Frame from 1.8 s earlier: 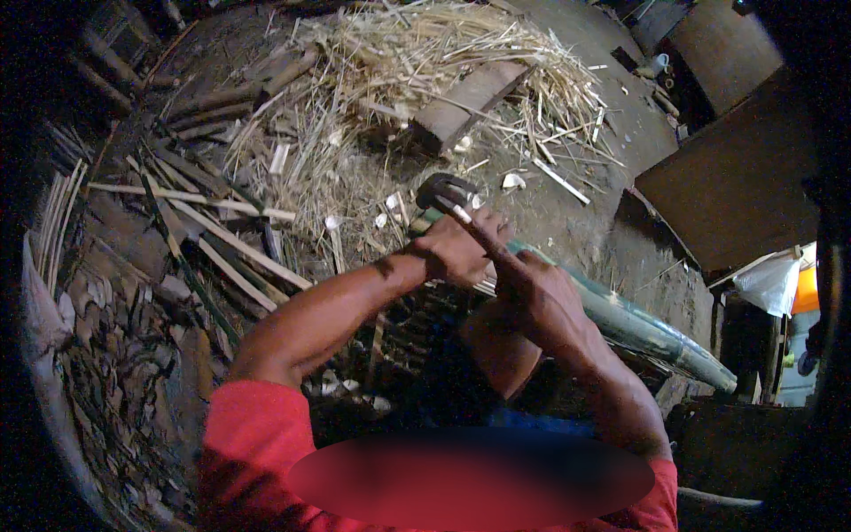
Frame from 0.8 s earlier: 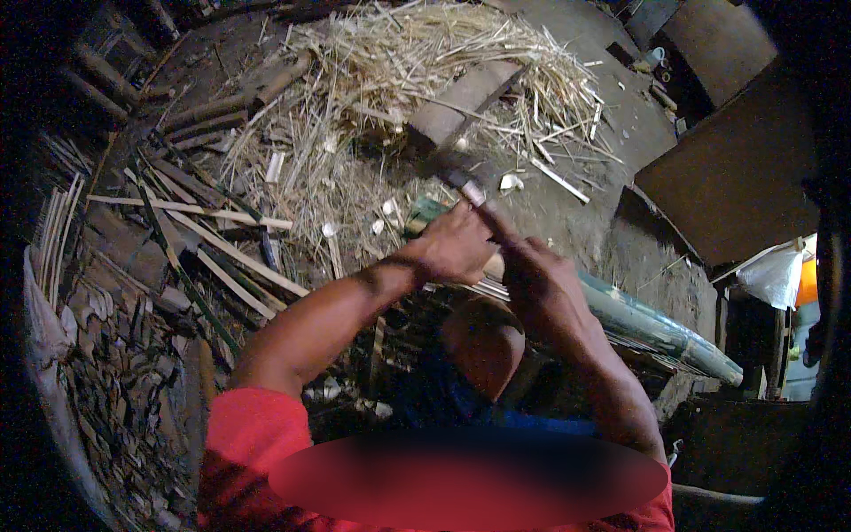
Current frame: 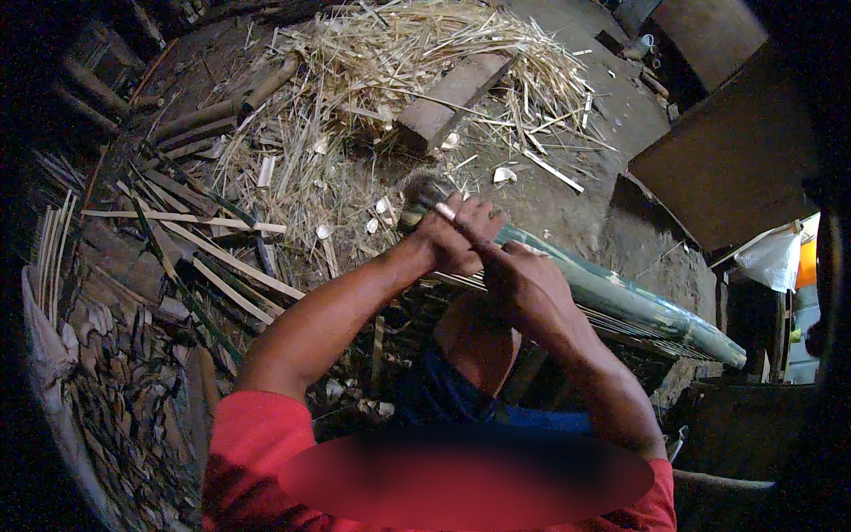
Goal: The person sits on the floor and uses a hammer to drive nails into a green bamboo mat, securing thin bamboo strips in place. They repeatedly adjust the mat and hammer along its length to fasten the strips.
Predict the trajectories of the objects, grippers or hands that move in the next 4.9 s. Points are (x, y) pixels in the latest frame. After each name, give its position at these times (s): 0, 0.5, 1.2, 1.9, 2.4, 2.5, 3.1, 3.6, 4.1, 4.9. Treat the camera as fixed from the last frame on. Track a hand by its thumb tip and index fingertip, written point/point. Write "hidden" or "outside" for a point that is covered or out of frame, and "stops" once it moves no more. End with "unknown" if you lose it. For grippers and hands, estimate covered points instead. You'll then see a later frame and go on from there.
claw hammer: (460, 223) (568, 221) (547, 149) (540, 175) (436, 48) (430, 36) outside outside outside outside
green bamboo slat mat: (592, 303) (555, 274) (549, 253) (562, 245) (583, 246) stops
left hand: (485, 250)/(492, 224) (486, 217)/(517, 189) (432, 244)/(403, 219) (432, 252)/(411, 243) (223, 295)/(218, 296) (210, 213)/(212, 227) outside outside outside outside
right hand: (497, 273)/(474, 223) (569, 242)/(569, 218) (547, 164)/(550, 163) (540, 191)/(545, 197) (438, 41)/(444, 64) (433, 37)/(441, 55) outside outside outside outside

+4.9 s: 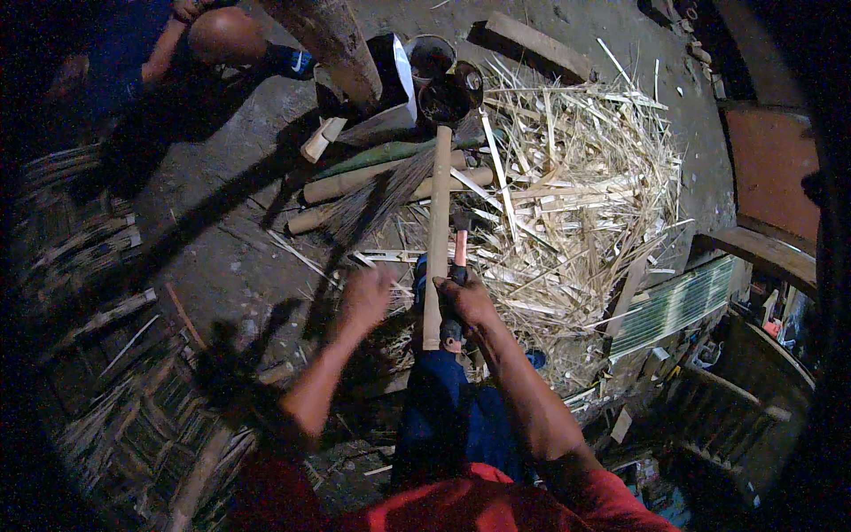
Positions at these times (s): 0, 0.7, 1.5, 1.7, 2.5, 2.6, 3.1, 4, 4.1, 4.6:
claw hammer: (459, 266) (457, 255) (468, 275) (470, 276) (608, 372) (626, 396) (667, 424) (704, 371) (701, 370) (685, 344)
narrower tan bamboo strip: (437, 237) (434, 214) (441, 235) (443, 232) (636, 360) (656, 381) (682, 367) (701, 356) (702, 355) (690, 367)
wider tan bamboo strip: (320, 140) (340, 130) (397, 191) (404, 193) (638, 350) (657, 382) (688, 418) (712, 358) (703, 358) (684, 341)
left hand: (390, 268)/(389, 266) (336, 150)/(331, 147) (408, 310)/(398, 291) (412, 313)/(402, 293) (579, 407)/(580, 380) (599, 426)/(603, 402) (667, 423)/(667, 415) (690, 381)/(688, 375) (679, 381)/(677, 377) (645, 368)/(642, 367)
right hand: (435, 279)/(443, 279) (436, 275)/(446, 270) (448, 298)/(457, 288) (451, 300)/(458, 291) (600, 384)/(601, 370) (619, 407)/(622, 391) (668, 420)/(665, 417) (700, 378)/(702, 376) (695, 379)/(699, 375) (684, 351)/(686, 346)

